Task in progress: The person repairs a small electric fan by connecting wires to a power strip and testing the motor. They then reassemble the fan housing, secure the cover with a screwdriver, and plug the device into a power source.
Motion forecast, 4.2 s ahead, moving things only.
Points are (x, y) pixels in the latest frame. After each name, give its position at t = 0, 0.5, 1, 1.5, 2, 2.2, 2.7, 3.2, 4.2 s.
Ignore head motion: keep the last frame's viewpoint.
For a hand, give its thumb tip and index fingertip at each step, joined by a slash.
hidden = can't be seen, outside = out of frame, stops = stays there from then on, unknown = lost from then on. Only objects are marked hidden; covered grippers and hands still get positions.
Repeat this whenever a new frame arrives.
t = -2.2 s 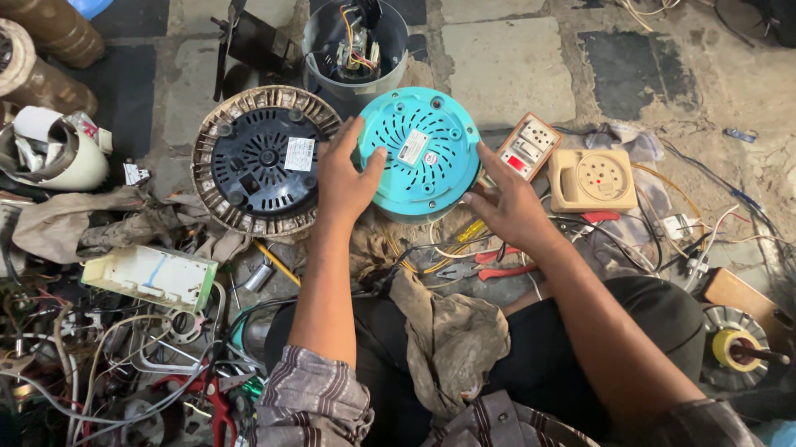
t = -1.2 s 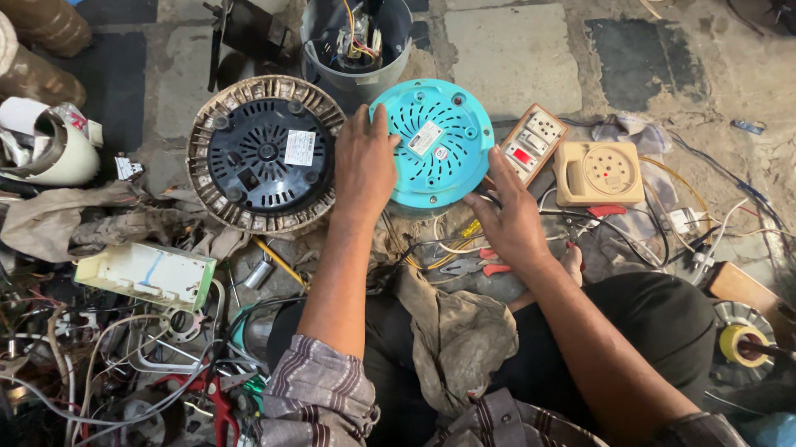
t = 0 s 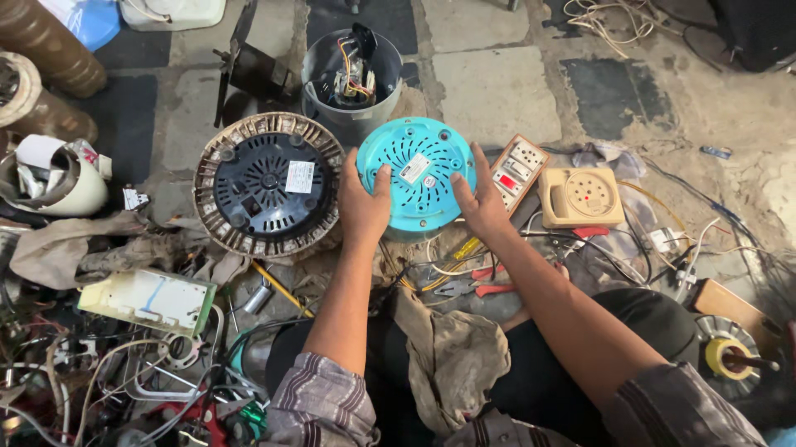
turquoise fan housing with vented cover: (414, 174) (439, 180) (440, 166) (457, 177) stops
black power cord with plug: (417, 267) (417, 267) (417, 267) (534, 234) (509, 236) (526, 248) (538, 259) (626, 263) (716, 255)
beige extension cord reel: (581, 196) (581, 196) (581, 196) (581, 196) (581, 196) (581, 196) (564, 195) (609, 183) (603, 209)
left hand: (387, 168)/(353, 147) (406, 182)/(377, 152) (398, 158)/(371, 133) (434, 297)/(432, 282) (480, 278)/(482, 266) (522, 277)/(520, 271) (454, 265)/(464, 276) (511, 334)/(485, 323) (558, 233)/(581, 220)
right hand: (455, 177)/(476, 146) (471, 194)/(484, 162) (464, 188)/(482, 162) (568, 206)/(564, 198) (522, 236)/(506, 228) (526, 243)/(499, 235) (523, 239)/(514, 226) (737, 181)/(678, 180) (633, 231)/(639, 220)

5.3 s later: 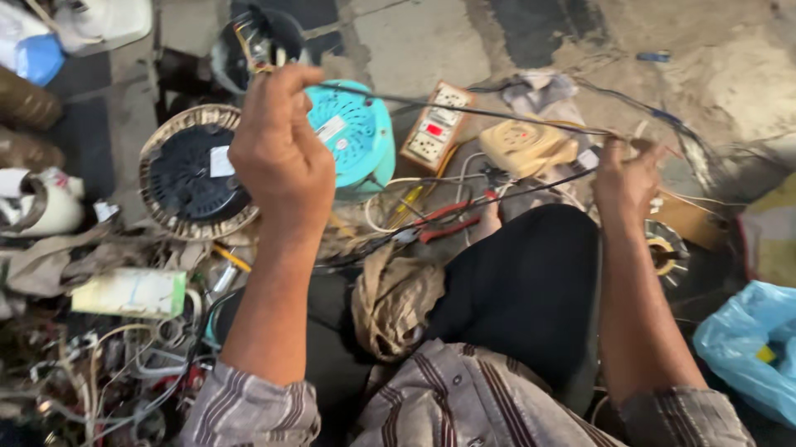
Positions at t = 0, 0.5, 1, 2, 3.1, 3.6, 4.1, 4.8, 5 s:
black power cord with plug: (466, 109) (486, 131) (548, 127) (499, 159) (509, 248) (511, 240) (522, 172) (438, 260) (438, 260)
beige extension cord reel: (527, 147) (541, 136) (532, 137) (543, 163) stops
left hand: (298, 91)/(314, 74) (271, 106)/(281, 91) (274, 165)/(289, 156) (169, 238)/(179, 227) (395, 131)/(365, 81) (381, 121)/(364, 79) (366, 123)/(364, 82) (370, 118)/(364, 79) (354, 125)/(344, 101)
right hand: (613, 136)/(646, 133) (683, 135)/(672, 97) (794, 37)/outside (666, 123)/(670, 90) (483, 95)/(476, 86) (471, 99)/(468, 93) (482, 80)/(485, 75) (473, 159)/(468, 151) (436, 232)/(433, 220)

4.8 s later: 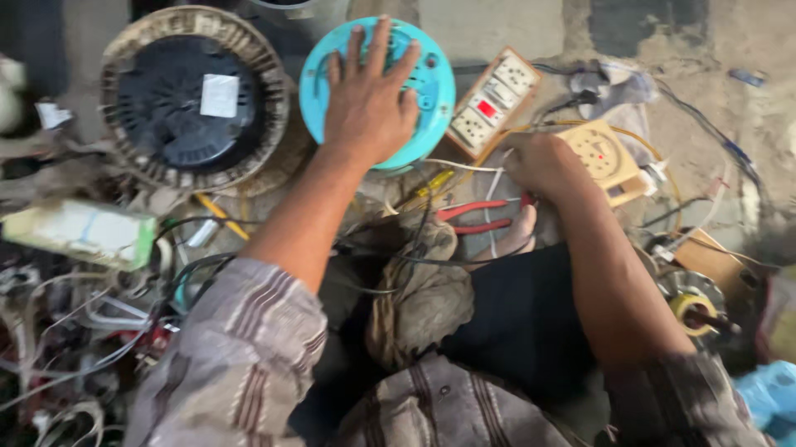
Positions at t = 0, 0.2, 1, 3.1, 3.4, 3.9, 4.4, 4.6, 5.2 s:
dirty beige rag: (420, 298) (420, 298) (460, 252) (448, 225) stops
left hand: (411, 95)/(414, 46) (397, 107)/(391, 77) (180, 369)/(168, 366) (204, 29)/outside outside (382, 57)/outside (386, 66)/(382, 14) (389, 67)/(380, 8) (395, 66)/(384, 18)
right hand: (512, 159)/(507, 148) (458, 238)/(456, 222) (497, 285)/(479, 266) outside outside outside outside outside outside

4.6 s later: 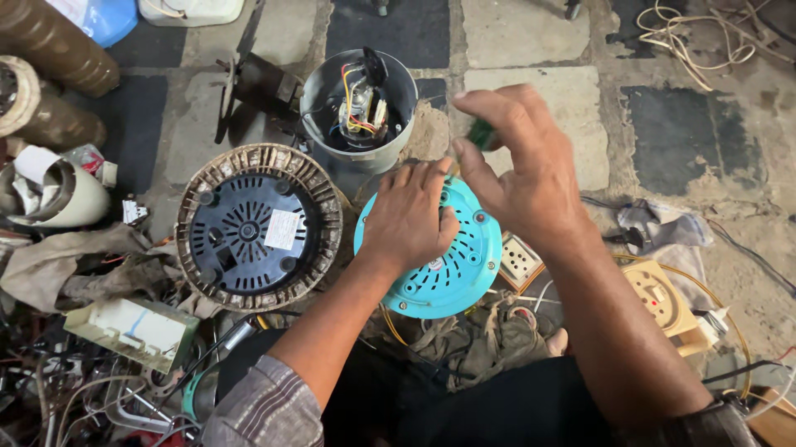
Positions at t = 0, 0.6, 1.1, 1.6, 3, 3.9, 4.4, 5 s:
green-handled screwdriver: (476, 139) (465, 135) (461, 131) (467, 125) (463, 134) (461, 138) (471, 138) (382, 342)
left hand: (447, 210)/(441, 159) (452, 208)/(443, 164) (450, 208)/(442, 165) (451, 207)/(444, 168) (453, 206)/(446, 165) (453, 204)/(444, 164) (447, 206)/(441, 167) (373, 353)/(360, 316)
right hand: (460, 144)/(466, 93) (453, 134)/(445, 74) (449, 131)/(447, 74) (457, 129)/(455, 66) (460, 120)/(459, 71) (452, 133)/(451, 84) (436, 130)/(471, 100) (374, 316)/(383, 288)

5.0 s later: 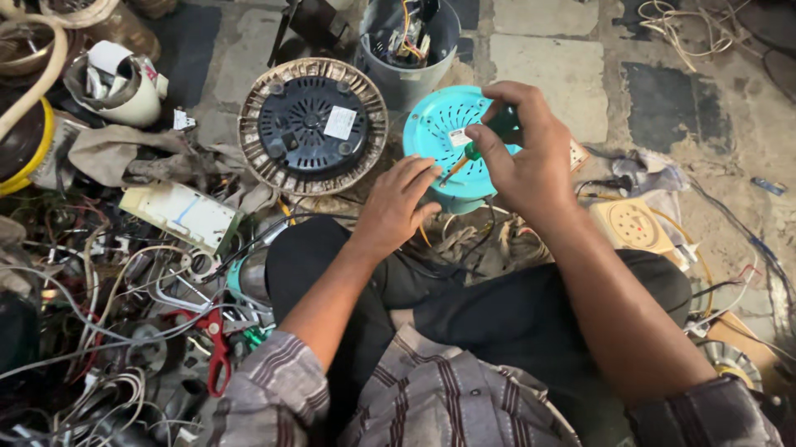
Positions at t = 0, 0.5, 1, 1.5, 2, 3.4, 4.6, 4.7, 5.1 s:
green-handled screwdriver: (479, 147) (471, 154) (469, 155) (461, 140) (455, 135) (450, 140) (460, 138) stops
right hand: (473, 130)/(493, 92) (486, 153)/(478, 125) (486, 161)/(473, 139) (448, 139)/(467, 99) (443, 142)/(440, 87) (443, 148)/(442, 95) (445, 144)/(461, 105) (442, 138)/(470, 105) (442, 143)/(447, 95)

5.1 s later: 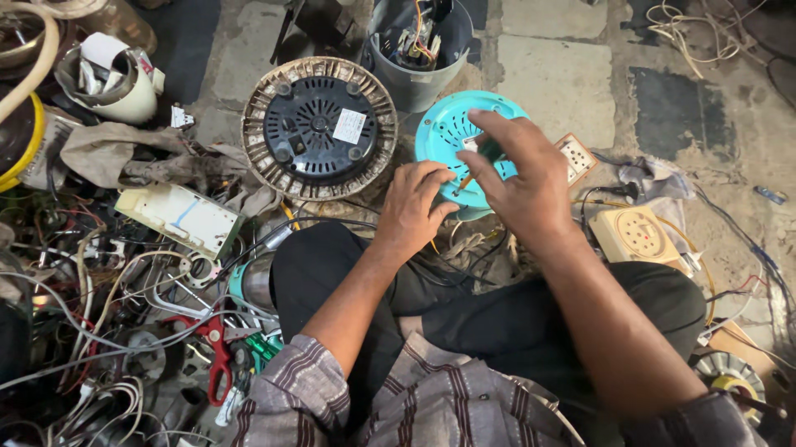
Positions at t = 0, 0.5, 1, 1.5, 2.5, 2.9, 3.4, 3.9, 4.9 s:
green-handled screwdriver: (484, 154) (480, 159) (601, 125) (602, 119) (577, 116) (581, 119) (575, 121) stops
left hand: (456, 211)/(451, 175) (450, 211)/(447, 177) (520, 191)/(540, 154) (520, 190)/(537, 154) (522, 195)/(538, 137) stops
right hand: (463, 157)/(472, 109) (461, 165)/(489, 126) (589, 119)/(636, 76) (576, 116)/(621, 73) (568, 114)/(584, 61) (575, 116)/(592, 64) (577, 115)/(580, 70) (570, 124)/(589, 74) (570, 128)/(588, 79)

